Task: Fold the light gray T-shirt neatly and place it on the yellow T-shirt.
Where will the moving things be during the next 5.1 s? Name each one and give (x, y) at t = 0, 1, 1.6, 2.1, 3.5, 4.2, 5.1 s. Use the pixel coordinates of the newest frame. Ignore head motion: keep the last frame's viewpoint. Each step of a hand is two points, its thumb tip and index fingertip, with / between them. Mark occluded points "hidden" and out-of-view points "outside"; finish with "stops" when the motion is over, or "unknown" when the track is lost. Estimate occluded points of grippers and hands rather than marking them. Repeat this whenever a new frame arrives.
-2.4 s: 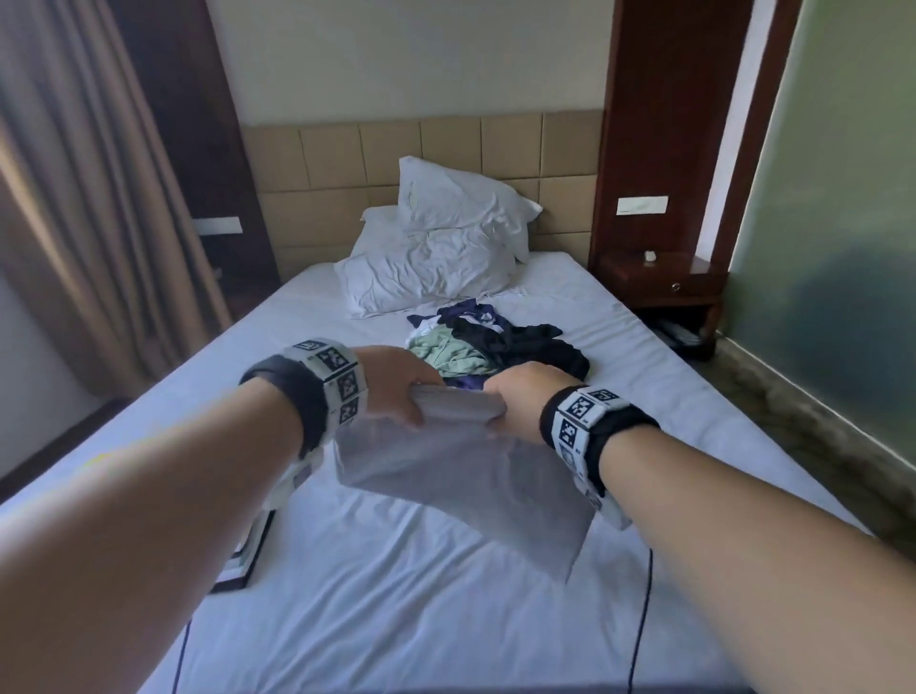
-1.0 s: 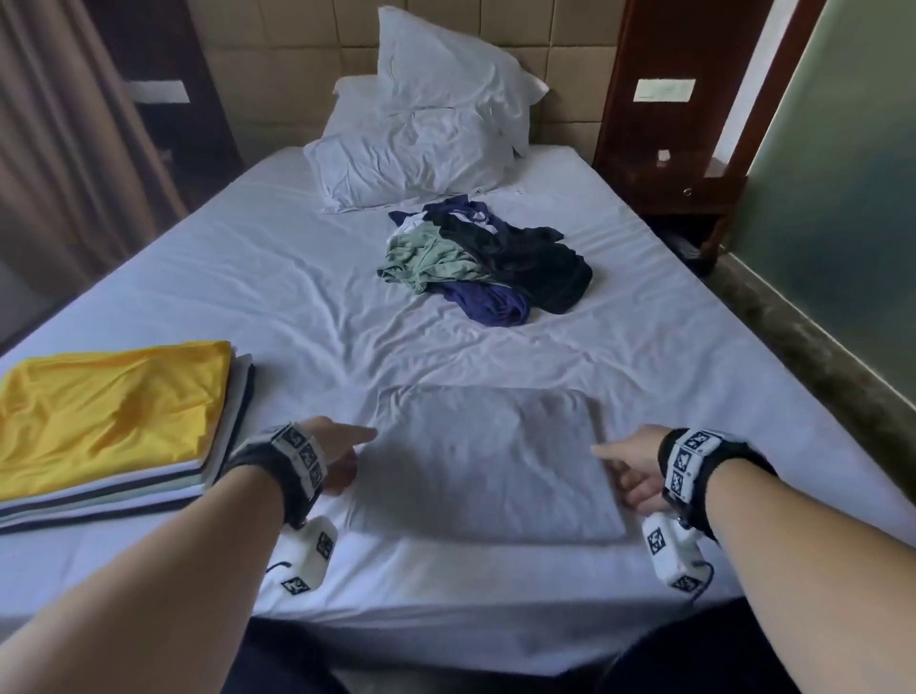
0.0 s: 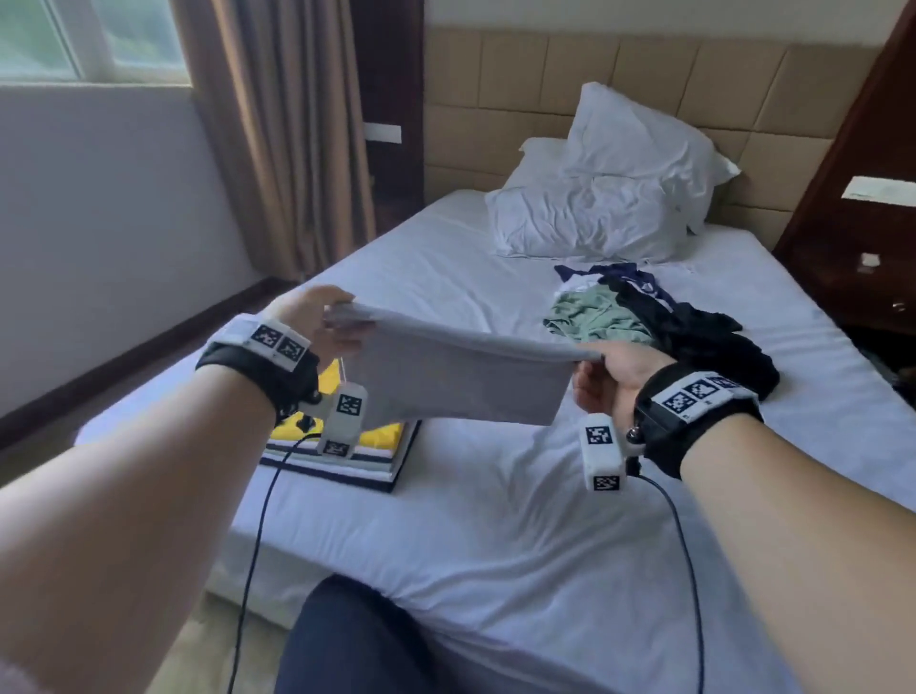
light gray T-shirt: (455, 372) (322, 386) (327, 393) stops
left hand: (351, 297)/(347, 299) (210, 400)/(194, 390) (300, 399)/(288, 374) (302, 406)/(290, 377) (321, 406)/(340, 380) (323, 404)/(340, 388) (551, 430)/(544, 383)
right hand: (565, 352)/(571, 352) (384, 417)/(392, 430) (370, 386)/(382, 374) (330, 394)/(333, 368) (340, 406)/(343, 370) (356, 388)/(352, 390) (567, 473)/(572, 428)

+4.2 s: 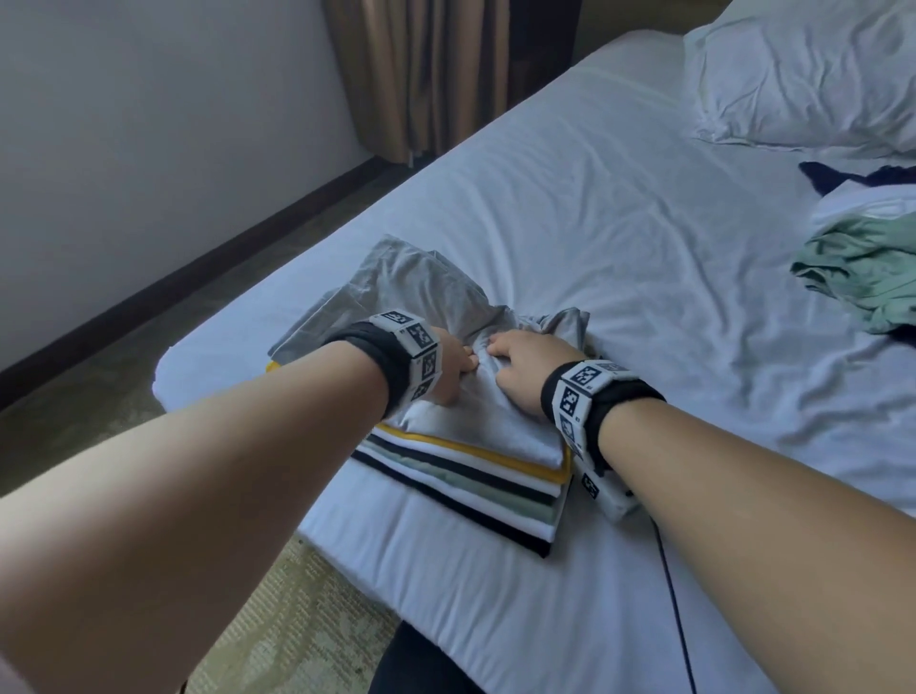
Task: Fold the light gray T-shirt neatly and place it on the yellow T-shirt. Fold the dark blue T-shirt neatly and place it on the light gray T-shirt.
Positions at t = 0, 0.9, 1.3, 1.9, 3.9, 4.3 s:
dark blue T-shirt: (905, 336) (905, 336) (905, 336) (911, 395) outside outside
left hand: (451, 380)/(473, 350) (856, 511)/(836, 405) (859, 518)/(845, 405) (829, 500)/(827, 399) unknown
right hand: (499, 361)/(489, 355) (867, 589)/(866, 490) (873, 578)/(860, 496) outside unknown

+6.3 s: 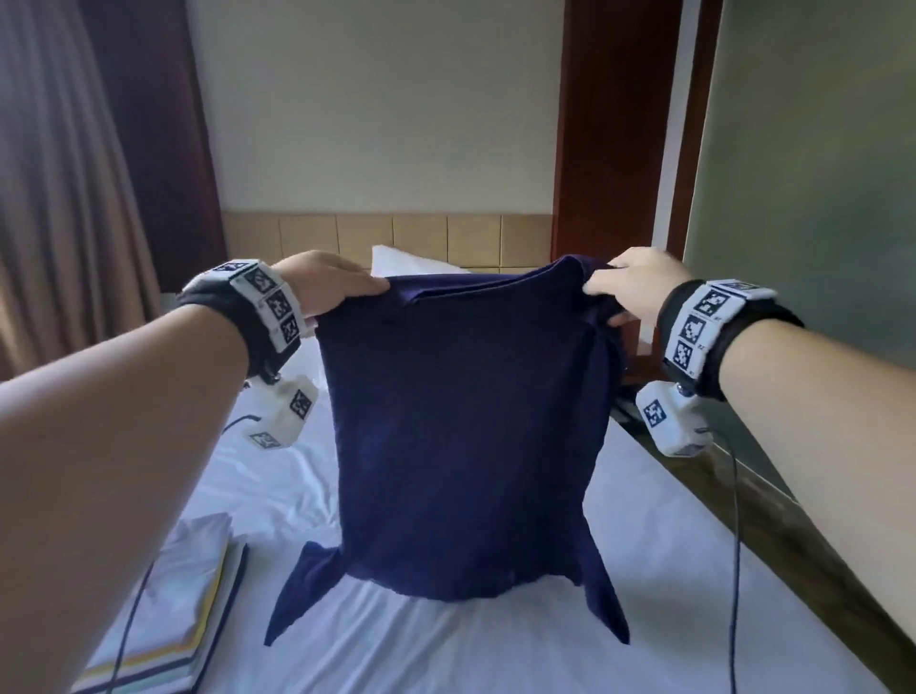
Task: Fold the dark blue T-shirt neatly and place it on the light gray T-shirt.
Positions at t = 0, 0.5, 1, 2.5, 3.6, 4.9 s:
dark blue T-shirt: (465, 436) (460, 495) (459, 333) (475, 585) (487, 632) (511, 581)
left hand: (389, 294)/(377, 301) (347, 404)/(340, 409) (352, 229)/(352, 228) (358, 657)/(357, 658) (478, 545)/(459, 524) (571, 529)/(535, 497)
right hand: (581, 289)/(595, 287) (568, 415)/(578, 416) (559, 246)/(551, 244) (616, 642)/(621, 632) (595, 582)/(595, 586) (594, 509)/(597, 513)

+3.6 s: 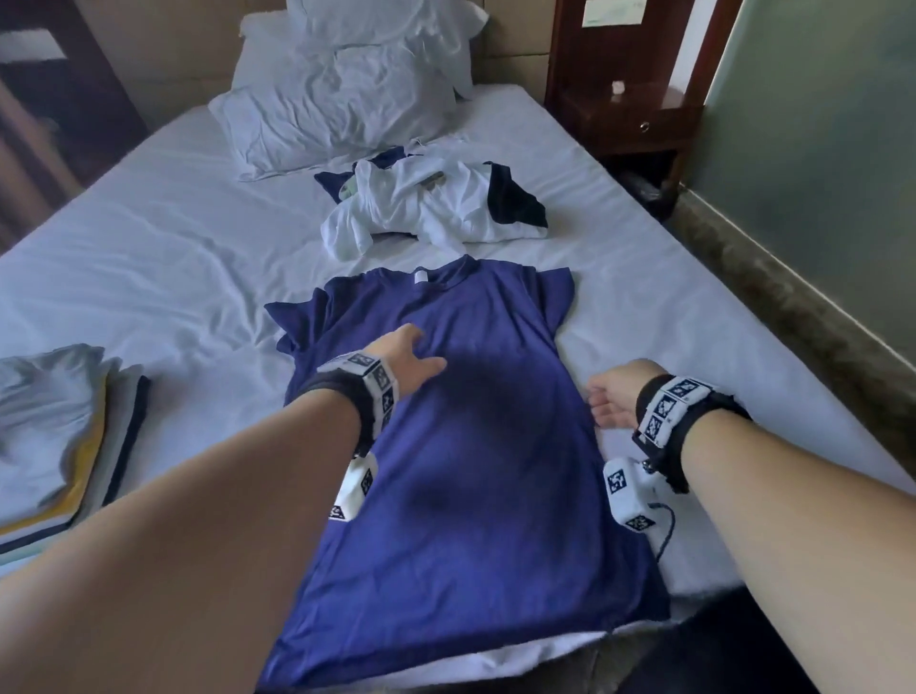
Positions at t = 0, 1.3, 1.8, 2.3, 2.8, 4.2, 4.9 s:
dark blue T-shirt: (458, 451) (489, 392) (462, 393) (453, 412) (422, 414) (393, 407) (396, 414)
left hand: (445, 360)/(421, 334) (566, 331)/(523, 294) (452, 352)/(420, 312) (433, 332)/(415, 314) (295, 326)/(277, 338) (327, 362)/(325, 327) (319, 380)/(316, 313)
right hand: (593, 392)/(594, 399) (598, 305)/(601, 310) (478, 292)/(479, 286) (467, 339)/(494, 306) (403, 319)/(432, 286) (353, 308)/(365, 283) (362, 309)/(363, 315)

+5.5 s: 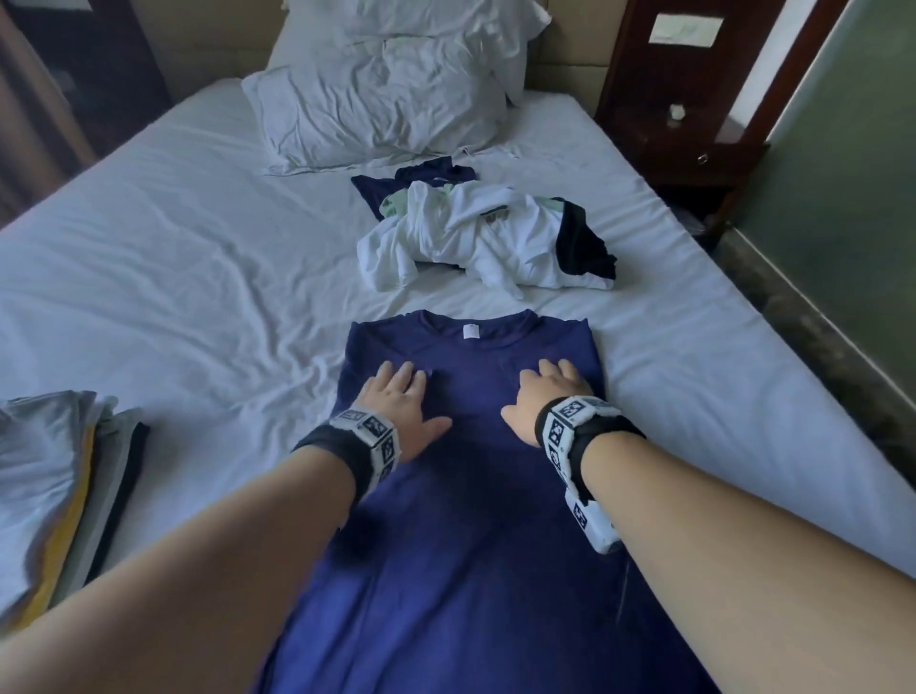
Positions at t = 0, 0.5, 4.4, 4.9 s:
dark blue T-shirt: (472, 486) (472, 486) (485, 462) (487, 459)
left hand: (451, 419)/(422, 370) (467, 386)/(435, 350) (312, 339)/(305, 332) (345, 367)/(345, 346)
right hand: (508, 408)/(526, 380) (508, 400)/(539, 365) (645, 365)/(646, 356) (633, 384)/(620, 376)

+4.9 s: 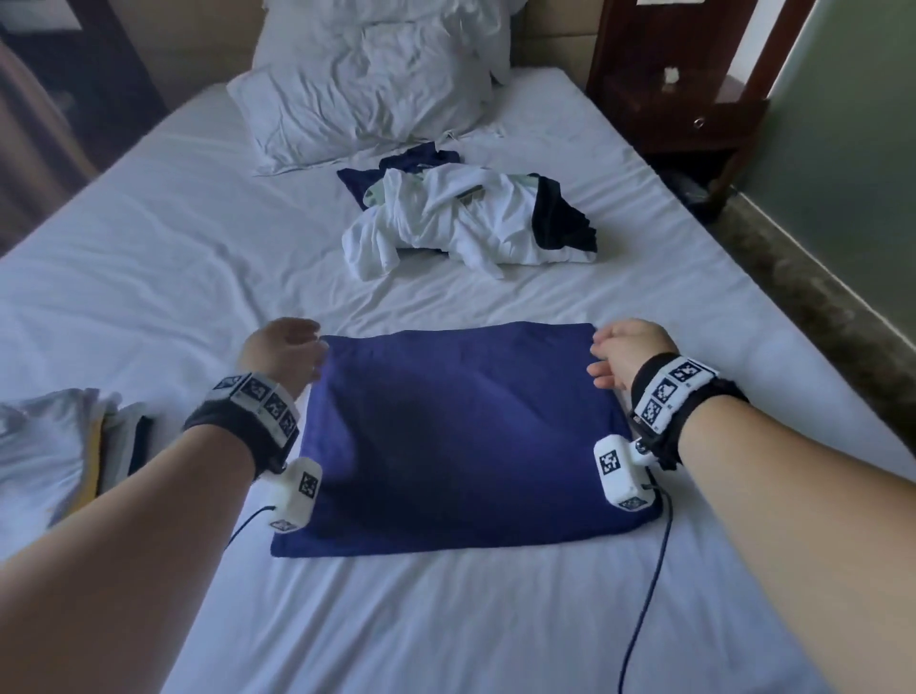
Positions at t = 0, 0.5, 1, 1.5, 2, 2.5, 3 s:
dark blue T-shirt: (465, 434) (465, 434) (461, 424) (464, 417) (480, 507) (487, 531) (491, 518)
left hand: (324, 353)/(323, 333) (361, 574)/(359, 457) (337, 507)/(362, 453) (303, 486)/(326, 474) (63, 281)/(94, 278) (298, 385)/(291, 395) (386, 351)/(360, 352)
right hand: (607, 352)/(593, 344) (615, 520)/(586, 445) (611, 495)/(587, 444) (642, 461)/(627, 449) (891, 262)/(868, 249) (698, 379)/(707, 395) (586, 394)/(588, 372)

